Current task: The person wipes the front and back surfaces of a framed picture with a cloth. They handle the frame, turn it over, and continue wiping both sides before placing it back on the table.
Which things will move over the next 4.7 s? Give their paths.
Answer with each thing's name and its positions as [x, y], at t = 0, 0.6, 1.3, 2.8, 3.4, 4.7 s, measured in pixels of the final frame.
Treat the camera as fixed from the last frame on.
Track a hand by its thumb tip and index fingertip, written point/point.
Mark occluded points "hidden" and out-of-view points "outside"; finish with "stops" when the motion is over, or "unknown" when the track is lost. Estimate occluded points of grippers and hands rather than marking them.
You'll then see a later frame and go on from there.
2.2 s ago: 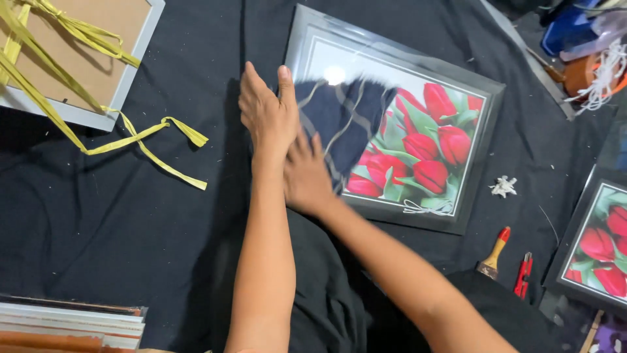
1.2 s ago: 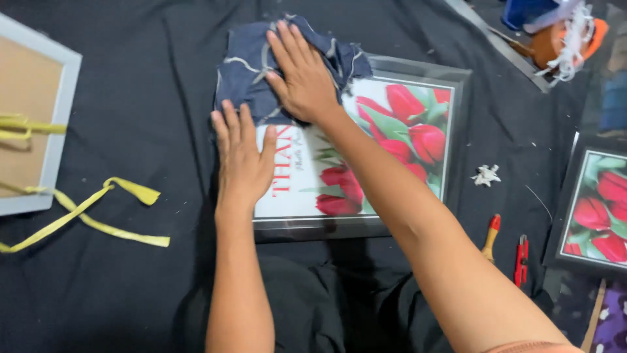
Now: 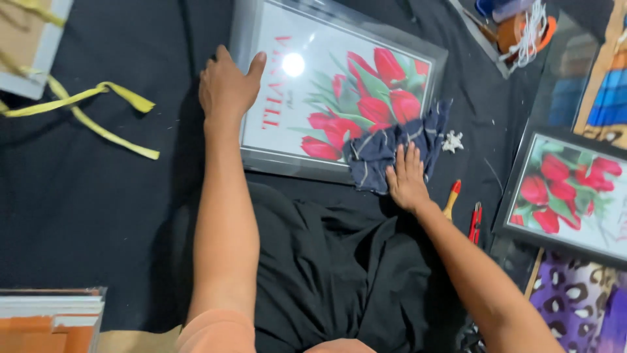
large picture frame with red tulip print: [333, 90] [309, 75] [331, 93] [338, 89] [336, 88] [323, 82]
navy checked cloth: [394, 152] [292, 89] [300, 112] [392, 102] [283, 43] [292, 33]
left hand: [261, 54]/[222, 51] [238, 32]/[230, 59] [262, 51]/[234, 35] [270, 55]/[239, 41] [256, 45]/[232, 36] [206, 21]/[221, 33]
right hand: [389, 169]/[401, 146] [250, 104]/[253, 70] [272, 152]/[277, 118] [395, 106]/[421, 87] [230, 72]/[244, 29] [248, 60]/[252, 24]

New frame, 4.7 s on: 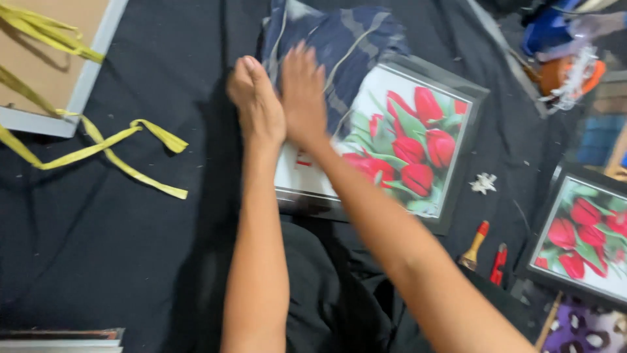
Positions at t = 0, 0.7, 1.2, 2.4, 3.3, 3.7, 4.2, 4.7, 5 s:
navy checked cloth: [328, 64] [435, 191] [337, 176] [271, 158] [434, 95] [439, 172] [437, 171] [328, 76] [384, 81]
left hand: [248, 63]/[258, 67] [309, 86]/[278, 76] [303, 88]/[274, 75] [224, 63]/[215, 54] [285, 91]/[258, 84] [301, 93]/[263, 81] [297, 98]/[261, 85] [271, 78]/[250, 76] [282, 83]/[255, 82]
right hand: [279, 89]/[288, 53] [417, 193]/[440, 173] [259, 213]/[255, 176] [260, 212]/[250, 197] [413, 90]/[428, 70] [337, 181]/[349, 157] [421, 159]/[439, 144] [242, 126]/[260, 79] [356, 79]/[376, 52]

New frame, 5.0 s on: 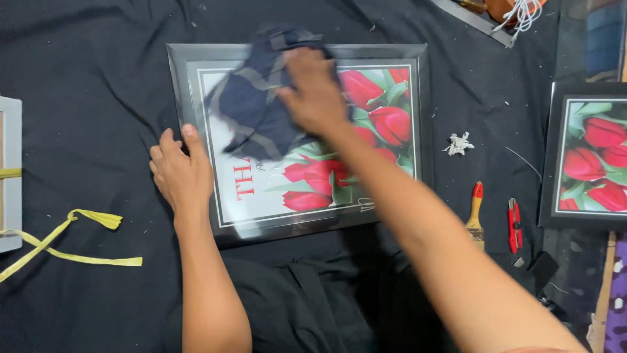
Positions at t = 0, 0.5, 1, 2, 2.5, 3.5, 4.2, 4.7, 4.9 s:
large picture frame with red tulip print: [308, 140] [308, 134] [304, 135] [306, 137] [311, 139] [345, 174] [344, 130] [306, 132] [302, 134]
navy checked cloth: [272, 93] [447, 117] [498, 118] stops
left hand: [187, 128]/[171, 133] [188, 128]/[169, 132] [196, 130]/[172, 134] [196, 131]/[176, 144] [194, 129]/[179, 146] [81, 175]/[101, 168] [196, 170]/[200, 136] [187, 133]/[186, 135] [184, 134]/[184, 137]
right hand: [280, 89]/[289, 56] [463, 135]/[490, 117] [413, 147]/[430, 135] [436, 124]/[434, 122] [433, 119]/[430, 118] outside/[592, 119] [499, 152]/[481, 106] [430, 132]/[430, 103] [425, 133]/[426, 106]

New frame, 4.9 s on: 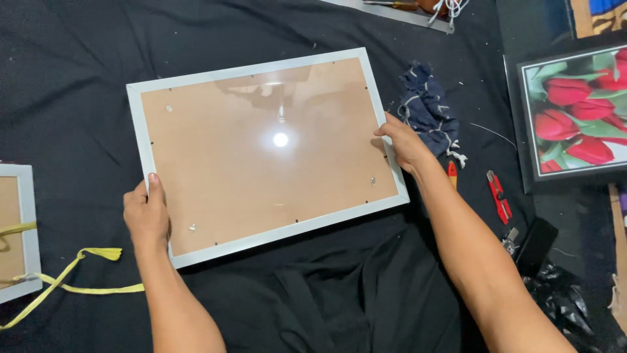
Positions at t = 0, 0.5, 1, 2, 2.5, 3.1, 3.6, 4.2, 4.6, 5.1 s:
large picture frame with red tulip print: [266, 155] [263, 146] [262, 148] [272, 142] stops
navy checked cloth: [427, 110] [427, 110] [421, 106] [409, 92] [245, 157] [265, 183] [345, 296] [336, 199] [341, 175] [399, 178]
left hand: [150, 176]/[155, 179] [161, 171]/[170, 180] [176, 174]/[144, 172] [202, 163]/[173, 153] [261, 170]/[260, 167] [233, 175]/[231, 175] [262, 234]/[274, 222] [301, 196]/[259, 194] [334, 189]/[304, 171] [393, 195]/[387, 169]
right hand: [371, 133]/[370, 108] [389, 128]/[387, 104] [420, 131]/[422, 132] [437, 89]/[434, 93] [339, 137]/[336, 142] [349, 141]/[352, 147] [394, 183]/[392, 187] [386, 162]/[378, 147] [391, 151]/[384, 137] [384, 135]/[377, 126]

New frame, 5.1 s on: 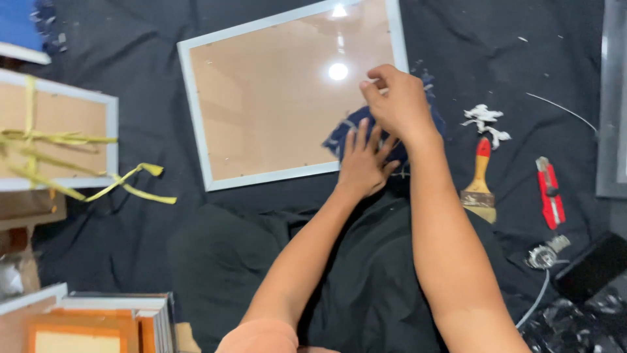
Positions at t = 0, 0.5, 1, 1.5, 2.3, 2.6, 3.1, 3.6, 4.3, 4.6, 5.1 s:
large picture frame with red tulip print: [299, 93] [299, 93] [299, 93] [299, 93] [299, 93] [299, 93] [297, 95] [292, 117] [296, 116] stops
navy checked cloth: [377, 132] [304, 158] [368, 138] [337, 160] [350, 140] [330, 145] [257, 159] [268, 166] [277, 151] [252, 162] [404, 115]
left hand: [397, 161]/[396, 131] [260, 161]/[227, 150] [424, 134]/[424, 120] [328, 174]/[313, 140] [406, 129]/[404, 105] [355, 141]/[336, 105] [240, 141]/[200, 138] [303, 152]/[270, 132] [279, 134]/[248, 110] [232, 135]/[201, 139] [369, 96]/[410, 79]
right hand: [365, 83]/[368, 75] [362, 89]/[367, 80] [379, 70]/[378, 63] [366, 80]/[368, 77] [360, 86]/[360, 82] [365, 93]/[375, 89] [379, 108]/[404, 100] [345, 110]/[353, 110] [340, 132]/[349, 123] [353, 129]/[359, 119] [359, 95]/[369, 93]

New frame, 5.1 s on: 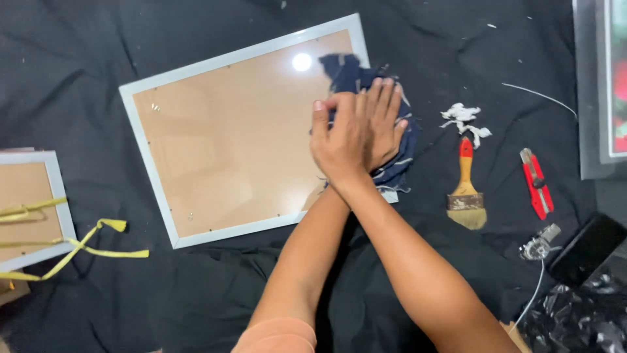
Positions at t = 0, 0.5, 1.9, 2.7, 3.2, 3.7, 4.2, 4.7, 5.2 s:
navy checked cloth: [377, 123] [210, 145] [213, 111] [214, 214] [202, 192] [226, 201] [345, 195] [374, 158] [345, 155]
left hand: [337, 106]/[379, 84] [197, 121]/[158, 104] [202, 86]/[179, 58] [224, 243]/[183, 214] [201, 222]/[161, 212] [248, 226]/[235, 221] [398, 205]/[378, 220] [399, 202]/[395, 171] [330, 144]/[326, 141]
right hand: [327, 112]/[337, 107] [305, 128]/[323, 139] [302, 118]/[306, 119] [323, 123]/[345, 109] [351, 149]/[383, 130] [357, 161]/[361, 144] [381, 125]/[381, 117] [391, 110]/[392, 101] [388, 115]/[396, 110]

